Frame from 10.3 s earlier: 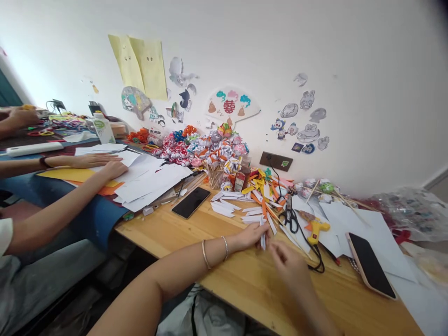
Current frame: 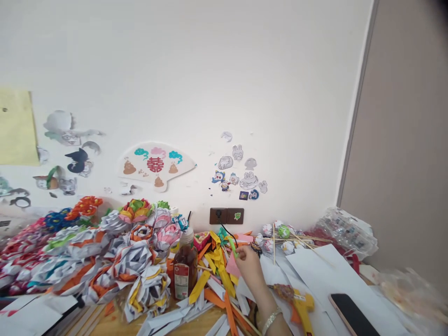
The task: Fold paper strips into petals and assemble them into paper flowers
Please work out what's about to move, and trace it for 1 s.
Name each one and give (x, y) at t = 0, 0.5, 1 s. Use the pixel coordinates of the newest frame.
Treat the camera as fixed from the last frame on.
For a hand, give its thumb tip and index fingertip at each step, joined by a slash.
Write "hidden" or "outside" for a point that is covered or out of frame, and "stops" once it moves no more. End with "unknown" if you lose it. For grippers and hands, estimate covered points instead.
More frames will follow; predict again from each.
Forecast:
green paper strip: (234, 249) (220, 330) outside
right hand: (237, 257)/(234, 254) outside outside

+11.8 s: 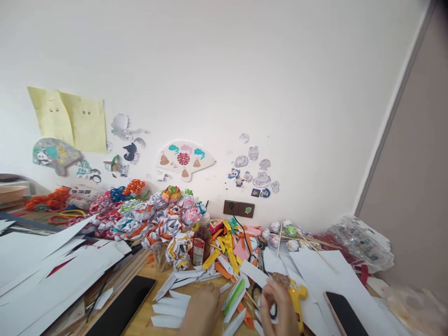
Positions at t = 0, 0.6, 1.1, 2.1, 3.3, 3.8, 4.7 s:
folded white paper petal stack: (234, 299) (235, 294) (236, 297) (242, 308) (246, 306) (240, 297) (237, 308)
green paper strip: (234, 296) (235, 292) (235, 294) (241, 307) (247, 306) (241, 297) (239, 305)
left hand: (215, 301)/(220, 304) (226, 303)/(228, 304) (227, 301)/(232, 303) (238, 322)/(242, 310) (246, 326)/(247, 325) (245, 315)/(237, 325) (248, 323)/(237, 332)
right hand: (264, 303)/(263, 287) (248, 312)/(237, 299) (243, 305)/(243, 286) (249, 297)/(243, 298) (250, 293)/(245, 301) (235, 323)/(245, 274) outside/(239, 278)

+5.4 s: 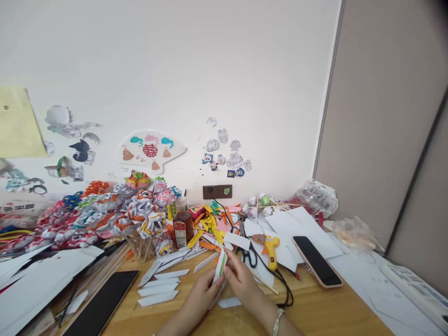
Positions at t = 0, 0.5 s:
left hand: (228, 277)/(230, 282) (228, 284)/(229, 291)
right hand: (222, 271)/(222, 251) (225, 263)/(223, 263)

